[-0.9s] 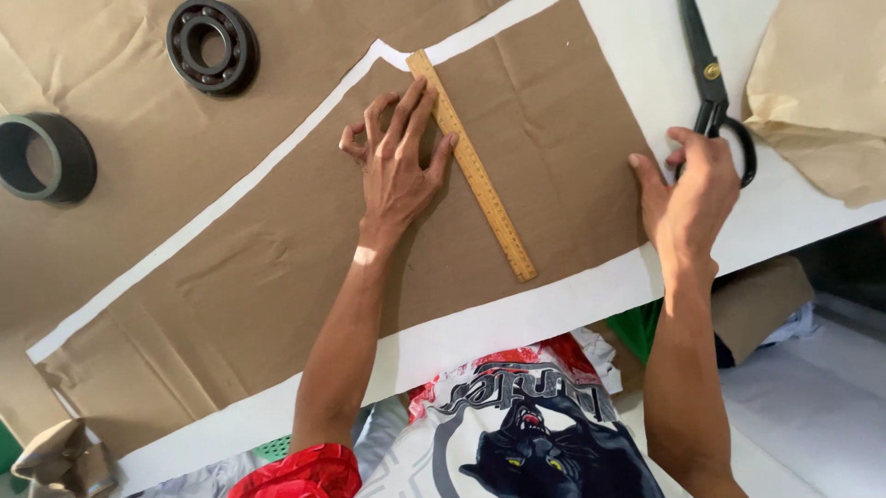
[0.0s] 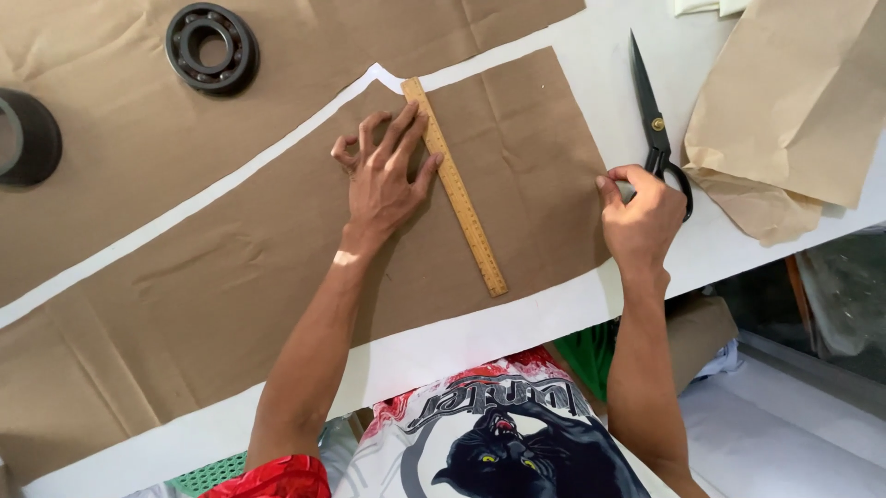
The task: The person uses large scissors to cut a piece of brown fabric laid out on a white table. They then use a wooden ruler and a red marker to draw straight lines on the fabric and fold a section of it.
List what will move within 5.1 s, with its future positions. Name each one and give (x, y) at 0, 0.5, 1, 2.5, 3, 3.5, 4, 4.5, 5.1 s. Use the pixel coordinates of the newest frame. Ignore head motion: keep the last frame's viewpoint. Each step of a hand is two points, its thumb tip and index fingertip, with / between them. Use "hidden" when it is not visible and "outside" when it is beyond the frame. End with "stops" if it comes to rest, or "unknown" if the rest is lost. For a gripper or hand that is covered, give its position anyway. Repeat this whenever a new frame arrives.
wooden ruler: (455, 187) (455, 187) (455, 187) (455, 187) (455, 187) (455, 187) (455, 187) (455, 187) (438, 193)
red tailor's chalk: hidden (528, 268) (457, 85) (450, 224) (529, 204) (606, 183) (643, 206) hidden hidden
cut brown fabric panel: (318, 263) (304, 272) (311, 260) (276, 286) (278, 276) (302, 321) (341, 302) (341, 302) (359, 240)
left hand: (440, 154)/(426, 119) (399, 164)/(389, 150) (421, 175)/(424, 167) (343, 119)/(349, 100) (431, 150)/(419, 123) (332, 130)/(344, 120) (447, 178)/(441, 131) (474, 363)/(475, 359) (215, 282)/(190, 288)
right hand: (602, 181)/(609, 180) (488, 217)/(468, 223) (453, 88)/(466, 83) (411, 237)/(444, 232) (536, 159)/(544, 166) (576, 172)/(586, 162) (610, 190)/(623, 170) (462, 235)/(497, 222) (451, 232)/(470, 233)

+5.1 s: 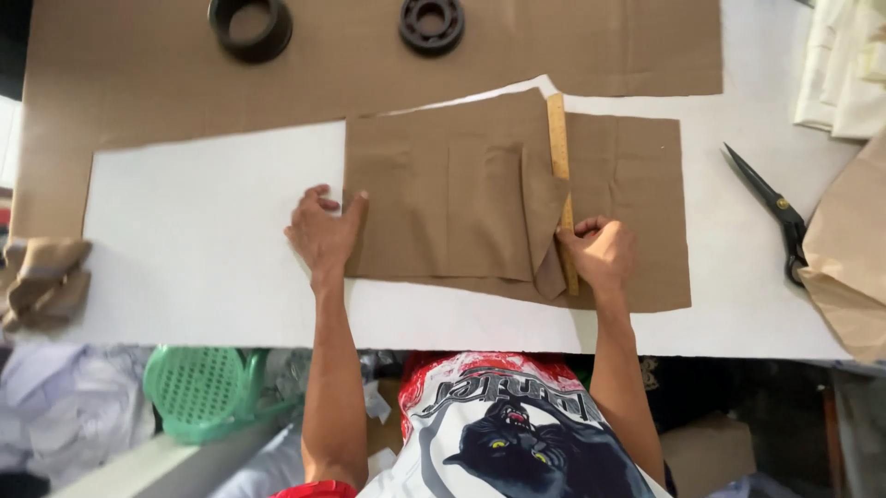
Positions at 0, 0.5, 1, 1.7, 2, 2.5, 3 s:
wooden ruler: (562, 194) (703, 197) (700, 210) stops
red tailor's chalk: hidden (653, 243) (600, 216) (664, 286) (653, 266) (632, 227) (563, 272)
cut brown fabric panel: (491, 201) (473, 205) (474, 205) (462, 206) (468, 206) (525, 203) (535, 200)
left hand: (356, 193)/(330, 192) (321, 215)/(305, 211) (328, 216)/(311, 207) (299, 200)/(291, 197) (308, 201)/(297, 189) (500, 190)/(490, 159) (474, 214)/(452, 210)
right hand: (563, 228)/(577, 235) (625, 228)/(644, 229) (572, 199)/(582, 196) (640, 258)/(646, 251) (530, 175)/(552, 171) (609, 198)/(632, 193) (539, 256)/(556, 250)

